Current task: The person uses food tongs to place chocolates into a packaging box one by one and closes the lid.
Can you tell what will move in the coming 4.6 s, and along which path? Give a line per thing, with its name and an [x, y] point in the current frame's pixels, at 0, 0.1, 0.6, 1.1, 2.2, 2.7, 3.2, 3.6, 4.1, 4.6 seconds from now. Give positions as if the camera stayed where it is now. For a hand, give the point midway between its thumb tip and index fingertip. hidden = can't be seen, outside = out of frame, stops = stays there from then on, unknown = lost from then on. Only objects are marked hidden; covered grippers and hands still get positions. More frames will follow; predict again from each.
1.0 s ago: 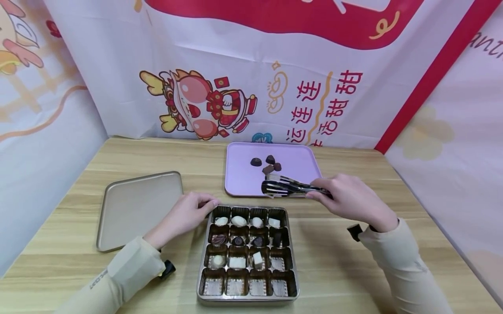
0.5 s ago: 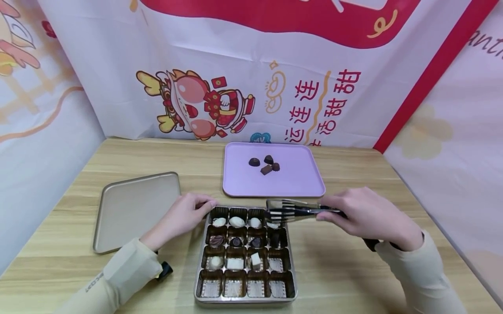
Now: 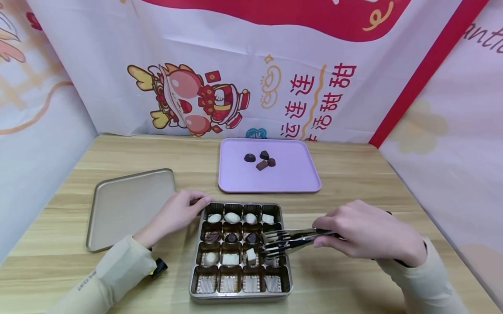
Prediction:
metal food tongs: [307, 236] [307, 238] [307, 238] [309, 217] [294, 163] [295, 163] [295, 159] [292, 163] [276, 183] [254, 236]
white chocolate piece: [272, 244] [272, 246] [272, 253] [271, 259] stops
round brown chocolate: [272, 162] [272, 162] [272, 162] [272, 162] [272, 162] [274, 161] [272, 155] [264, 159] [239, 183] [211, 253]
right hand: [316, 242] [317, 243] [319, 243] [315, 223] [294, 171] [296, 170] [299, 166] [295, 171] [281, 190] [260, 235]

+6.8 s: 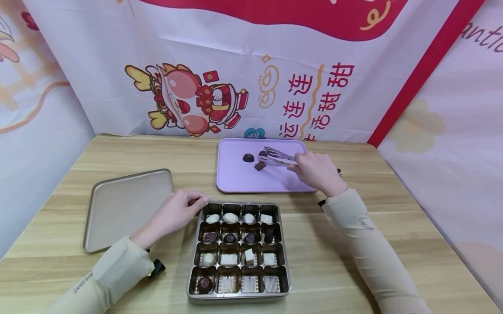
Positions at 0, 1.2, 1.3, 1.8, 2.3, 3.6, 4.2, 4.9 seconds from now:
metal food tongs: [289, 160] [281, 170] [281, 170] [280, 169] [280, 169] [272, 220] [266, 253] [264, 261]
rectangular brown chocolate: [260, 166] [258, 167] [258, 167] [254, 167] [251, 168] [234, 224] [227, 265] [227, 278]
right hand: [290, 168] [281, 175] [282, 175] [282, 176] [284, 176] [280, 223] [278, 254] [275, 261]

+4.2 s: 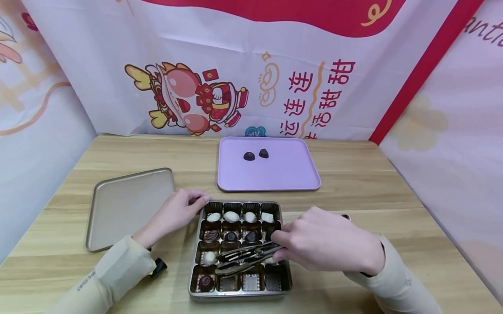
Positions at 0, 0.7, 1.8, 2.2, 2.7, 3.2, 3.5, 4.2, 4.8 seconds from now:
metal food tongs: [266, 252] [263, 260] [292, 157] [287, 158] [285, 156] [288, 155] [289, 153] [296, 159] [290, 174]
rectangular brown chocolate: [227, 263] [227, 277] stops
dark heart-shaped chocolate: [263, 154] [263, 154] [263, 154] [263, 154] [265, 152] [267, 150] [267, 147] [269, 150] [255, 170]
right hand: [277, 253] [275, 260] [291, 165] [284, 164] [281, 165] [285, 162] [287, 159] [295, 167] [291, 181]

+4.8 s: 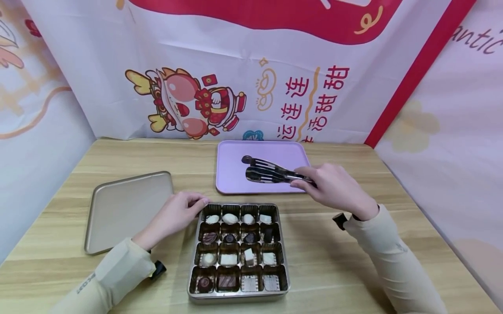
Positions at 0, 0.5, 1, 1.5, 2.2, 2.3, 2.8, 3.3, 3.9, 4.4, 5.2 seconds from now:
metal food tongs: [288, 175] [290, 200] [288, 238] [283, 251] [282, 252] [282, 249] [286, 202] [295, 156] [271, 155] [268, 155] [275, 155]
dark heart-shaped chocolate: [255, 172] [252, 201] [248, 252] [247, 271] [249, 283] stops
right hand: [289, 182] [291, 205] [298, 240] [294, 251] [286, 251] [286, 249] [286, 203] [294, 160] [269, 158] stops

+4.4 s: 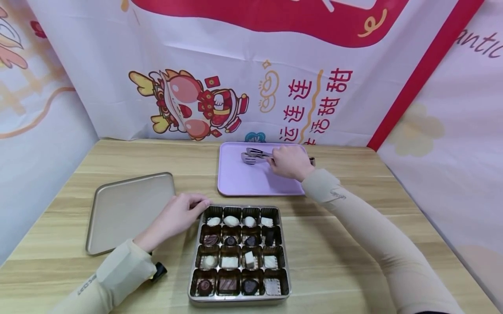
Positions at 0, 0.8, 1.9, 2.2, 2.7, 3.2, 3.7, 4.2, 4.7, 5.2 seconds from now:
metal food tongs: [270, 157] [278, 157] [285, 168] [292, 171] [305, 182] [315, 205] [315, 243] [315, 261] [313, 263] [311, 235]
dark dome-shaped chocolate: [249, 158] [251, 155] [255, 164] [260, 167] [269, 179] [273, 207] [271, 251] [272, 275] [272, 281] [272, 284]
right hand: [270, 161] [274, 162] [285, 173] [292, 176] [307, 190] [319, 211] [323, 248] [324, 265] [321, 265] [316, 240]

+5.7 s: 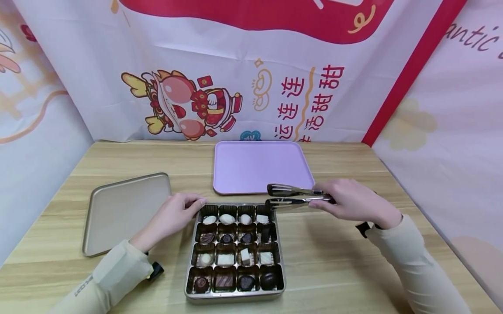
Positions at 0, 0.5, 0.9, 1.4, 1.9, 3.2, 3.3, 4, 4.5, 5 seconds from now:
metal food tongs: [310, 196] [313, 185] [308, 178] stops
square metal box lid: [127, 214] [127, 214] [127, 214] [127, 214] [127, 214] [127, 214] [127, 214] [128, 213] [125, 213] [110, 190]
left hand: [203, 200] [203, 200] [202, 200] [202, 200] [203, 200] [138, 182] [117, 179] [88, 212] [80, 216] [65, 199]
right hand: [307, 201] [308, 191] [304, 181] [305, 182] [303, 175] [287, 191] [287, 190] [289, 189] [291, 188] [292, 173]

